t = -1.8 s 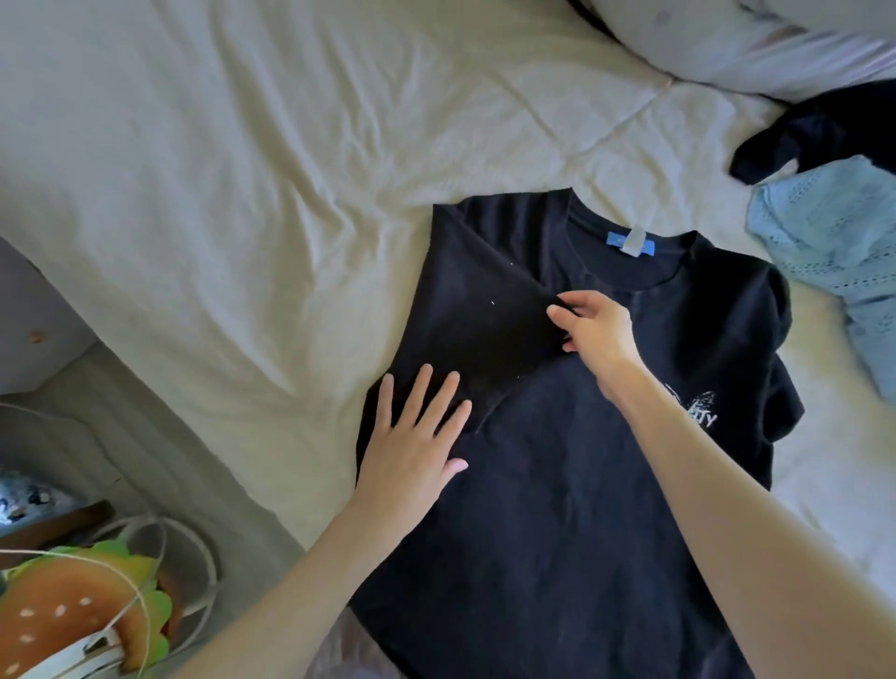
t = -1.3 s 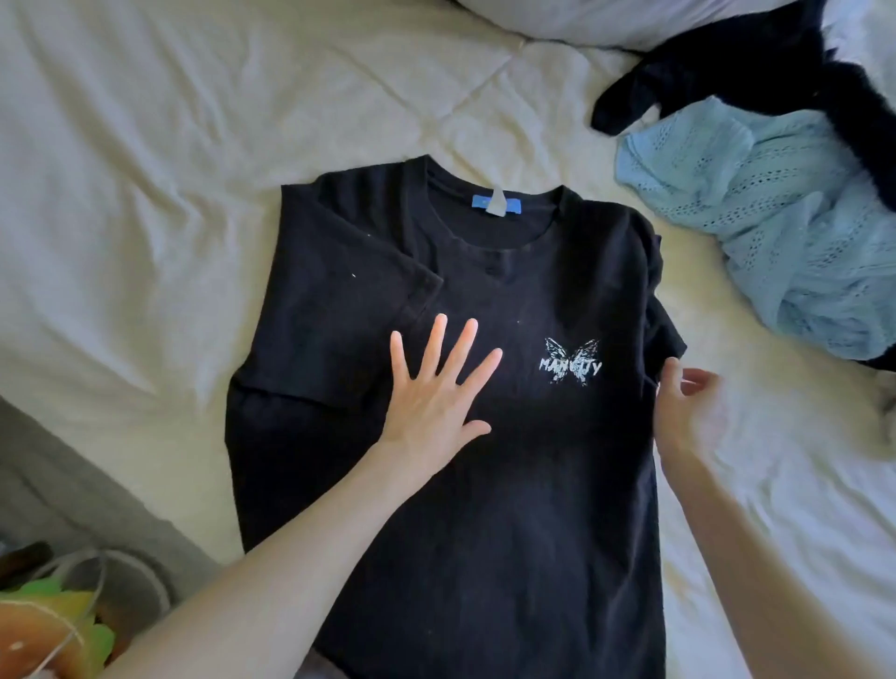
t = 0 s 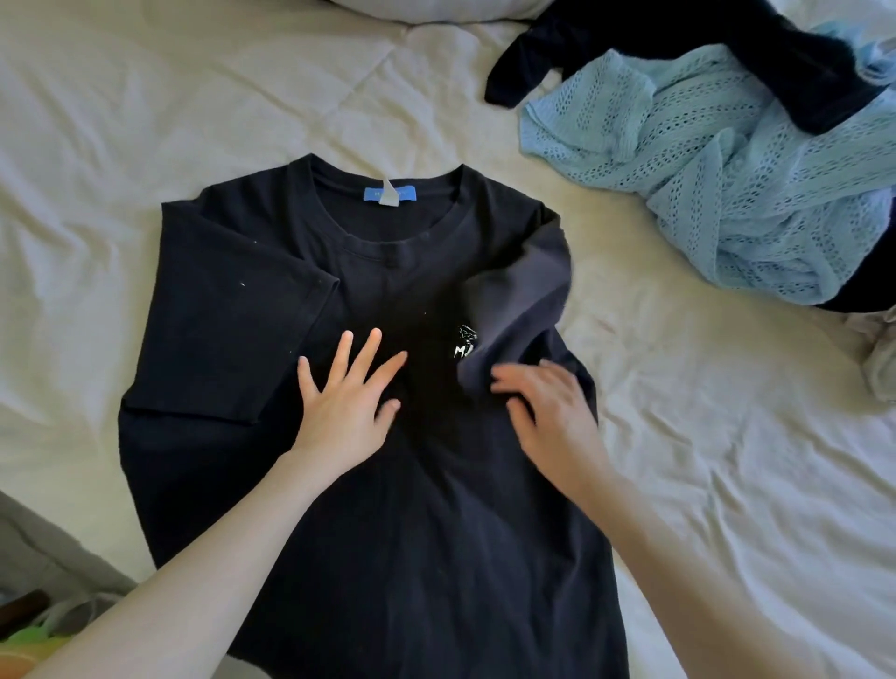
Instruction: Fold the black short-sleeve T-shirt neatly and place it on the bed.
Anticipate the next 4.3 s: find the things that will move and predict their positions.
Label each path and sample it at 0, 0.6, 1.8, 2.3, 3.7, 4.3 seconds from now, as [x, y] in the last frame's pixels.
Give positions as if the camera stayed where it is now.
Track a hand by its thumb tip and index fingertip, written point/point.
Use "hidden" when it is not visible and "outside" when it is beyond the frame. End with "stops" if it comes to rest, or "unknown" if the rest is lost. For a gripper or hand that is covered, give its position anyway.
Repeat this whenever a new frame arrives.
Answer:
black short-sleeve T-shirt with butterfly print: [375, 427] [374, 406] [390, 397] [388, 409] [370, 463] [366, 502]
left hand: [399, 396]/[400, 343] [531, 227]/[508, 222] [492, 248]/[468, 237] [473, 318]/[482, 273] [215, 623]/[208, 603] outside
right hand: [520, 396]/[498, 380] [560, 362]/[551, 368] [507, 403]/[520, 417] [502, 341]/[510, 298] [401, 677]/[416, 614] outside

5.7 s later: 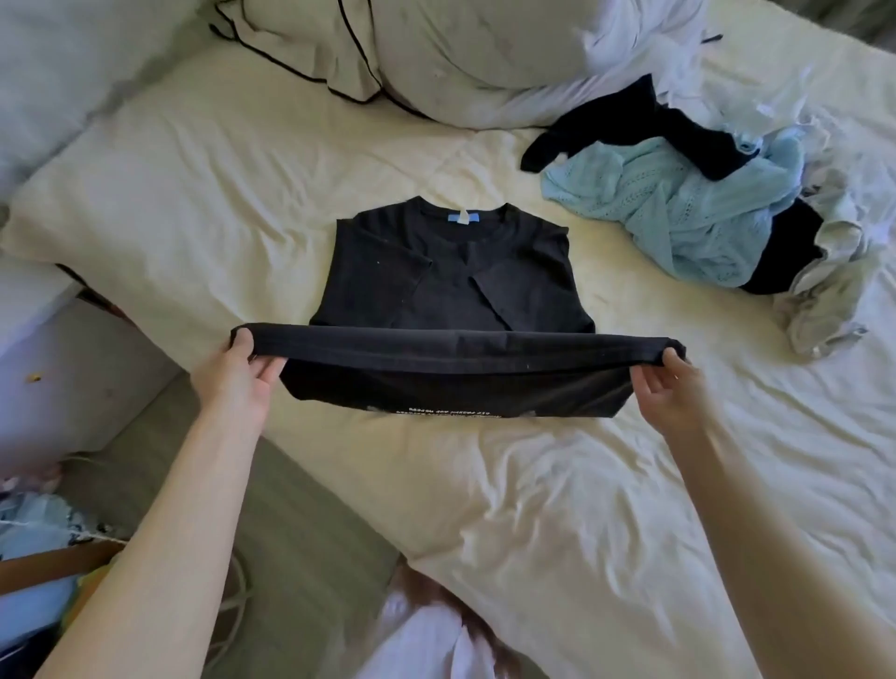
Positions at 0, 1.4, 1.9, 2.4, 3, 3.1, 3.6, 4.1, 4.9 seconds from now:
black short-sleeve T-shirt with butterfly print: [455, 322] [449, 281] [447, 281] [449, 277] [446, 294] [446, 293] [516, 255] [519, 294] [533, 299]
left hand: [254, 332]/[253, 330] [421, 260]/[425, 238] [350, 338]/[341, 320] [315, 343]/[314, 347] [307, 357]/[305, 364] [305, 354]/[305, 361] [506, 256]/[500, 252] [470, 379]/[476, 343] [465, 381]/[469, 366]
right hand: [660, 352]/[659, 346] [476, 276]/[475, 252] [547, 364]/[558, 343] [585, 354]/[588, 359] [532, 366]/[546, 342] [488, 380]/[492, 352] [584, 315]/[560, 318] [562, 347]/[567, 356] [598, 361]/[597, 360]

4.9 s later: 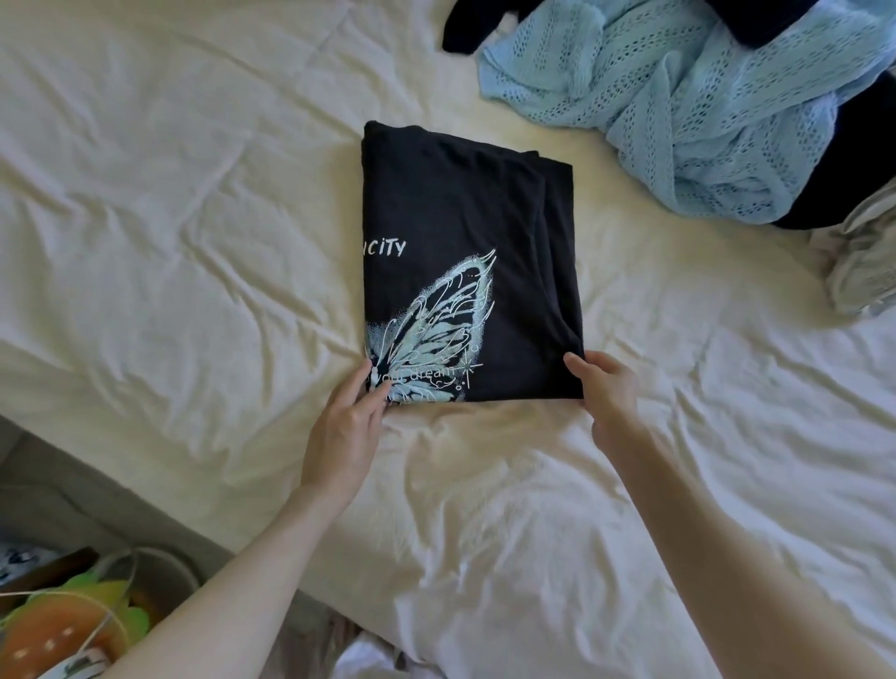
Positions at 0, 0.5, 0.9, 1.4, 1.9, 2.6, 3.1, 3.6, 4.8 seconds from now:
black short-sleeve T-shirt with butterfly print: [470, 273] [469, 269] [466, 389] [470, 348] [466, 336] [464, 337] [463, 349] [465, 555] outside
left hand: [379, 405]/[385, 380] [377, 379]/[382, 381] [358, 514]/[342, 529] [341, 351]/[341, 360] [399, 342]/[398, 297] [360, 320]/[352, 310] [365, 347]/[360, 336] [328, 556]/[325, 548] outside
right hand: [566, 356]/[564, 356] [556, 359]/[555, 361] [557, 506]/[561, 507] [589, 364]/[596, 374] [516, 339]/[525, 302] [556, 327]/[561, 334] [559, 346]/[556, 335] [615, 605]/[603, 567] outside

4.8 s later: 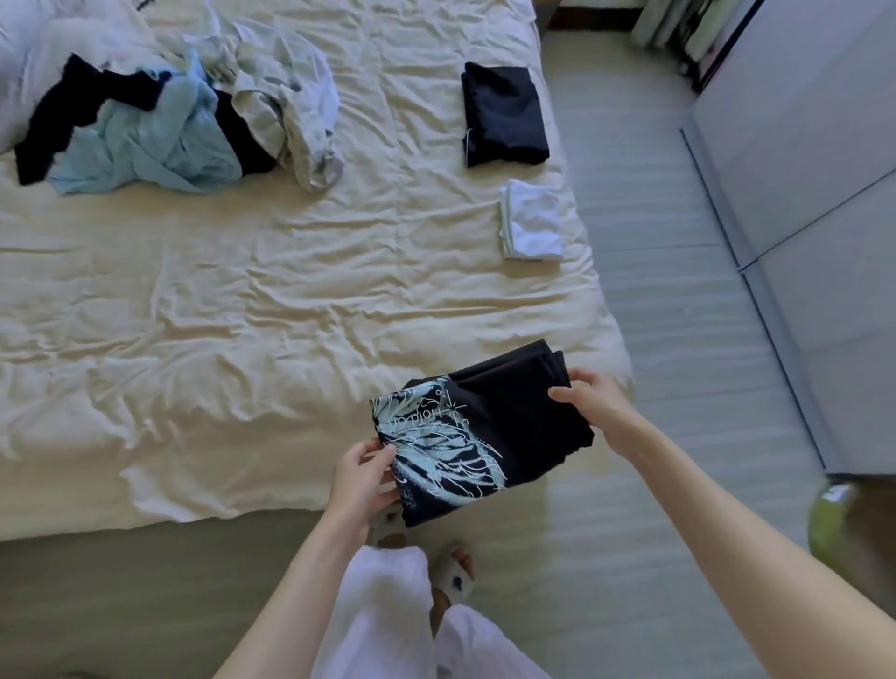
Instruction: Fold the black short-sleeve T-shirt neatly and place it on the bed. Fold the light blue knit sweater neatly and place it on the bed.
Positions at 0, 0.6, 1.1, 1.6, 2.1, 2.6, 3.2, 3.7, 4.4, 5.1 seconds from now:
black short-sleeve T-shirt with butterfly print: [480, 431] [576, 260] [535, 200] [533, 216] [530, 219] [528, 227] [528, 227] [528, 227] hidden hidden
left hand: [393, 448]/[395, 446] [533, 292]/[536, 292] [546, 240]/[546, 239] [550, 240]/[539, 231] [560, 252]/[528, 231] [517, 412]/[477, 396] [297, 604]/[236, 591] [67, 500]/[23, 489] outside [134, 338]/[95, 300]
right hand: [552, 389]/[547, 378] [627, 188]/[621, 183] [538, 130]/[532, 124] [550, 190]/[535, 171] [549, 216]/[526, 187] [547, 343]/[519, 303] [329, 485]/[292, 433] [113, 390]/[87, 342] [46, 303]/[55, 270] [156, 182]/[170, 164]

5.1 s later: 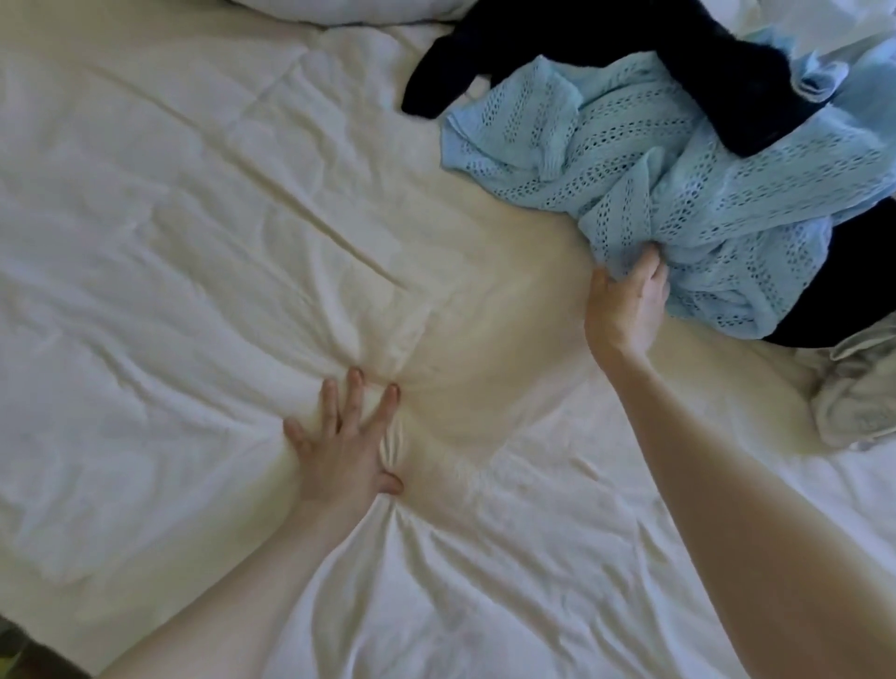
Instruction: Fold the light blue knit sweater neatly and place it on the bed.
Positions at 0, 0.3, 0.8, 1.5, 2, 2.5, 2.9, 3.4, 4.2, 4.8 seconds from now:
light blue knit sweater: [672, 182] [678, 192] [646, 324] [482, 435] [455, 449] [452, 511] [464, 441] [489, 466] hidden hidden
left hand: [403, 479]/[388, 380] [403, 477]/[388, 379] [391, 564]/[394, 530] outside outside outside [337, 604]/[324, 535] outside unknown
right hand: [610, 266]/[650, 245] [599, 297]/[587, 303] outside [454, 589]/[452, 571] outside [455, 635]/[466, 594] [516, 473]/[556, 423] [608, 491]/[601, 509] unknown

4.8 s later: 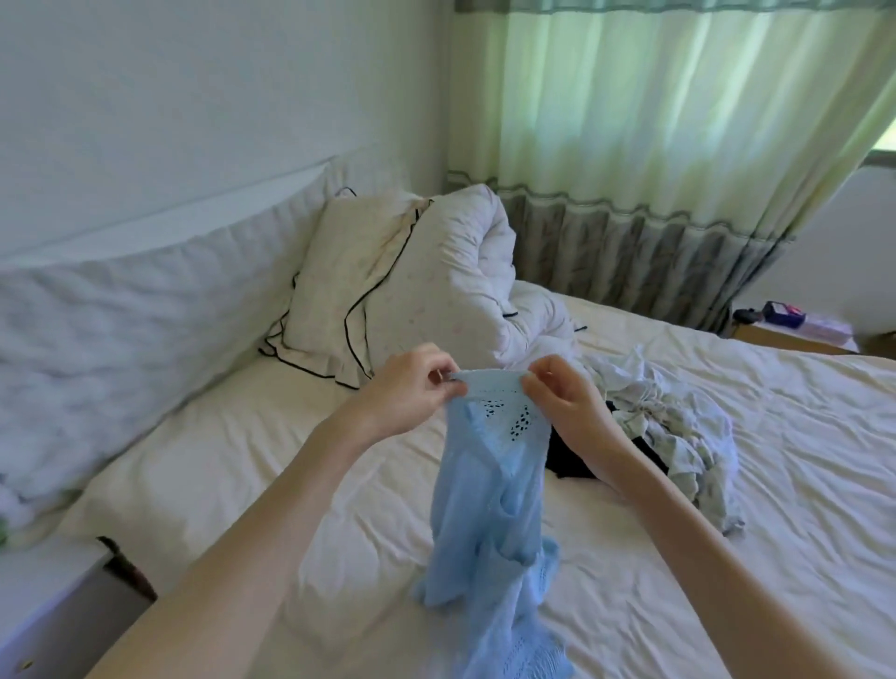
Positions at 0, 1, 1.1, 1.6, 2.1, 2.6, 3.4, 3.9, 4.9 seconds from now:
light blue knit sweater: [493, 518] [479, 452] [475, 481] [467, 506] [413, 524] [426, 620] outside [458, 628] [444, 593]
left hand: [465, 382]/[459, 388] [339, 310]/[355, 291] [345, 372]/[361, 358] [348, 438]/[367, 397] [287, 385]/[292, 392] [264, 571]/[272, 579] outside [324, 454]/[306, 454] [352, 605]/[340, 591]
right hand: [520, 374]/[527, 387] [607, 357]/[595, 350] [612, 391]/[602, 387] [597, 364]/[589, 373] [548, 521]/[523, 493] [588, 519]/[609, 544] outside [571, 436]/[592, 437] [535, 604]/[548, 596]

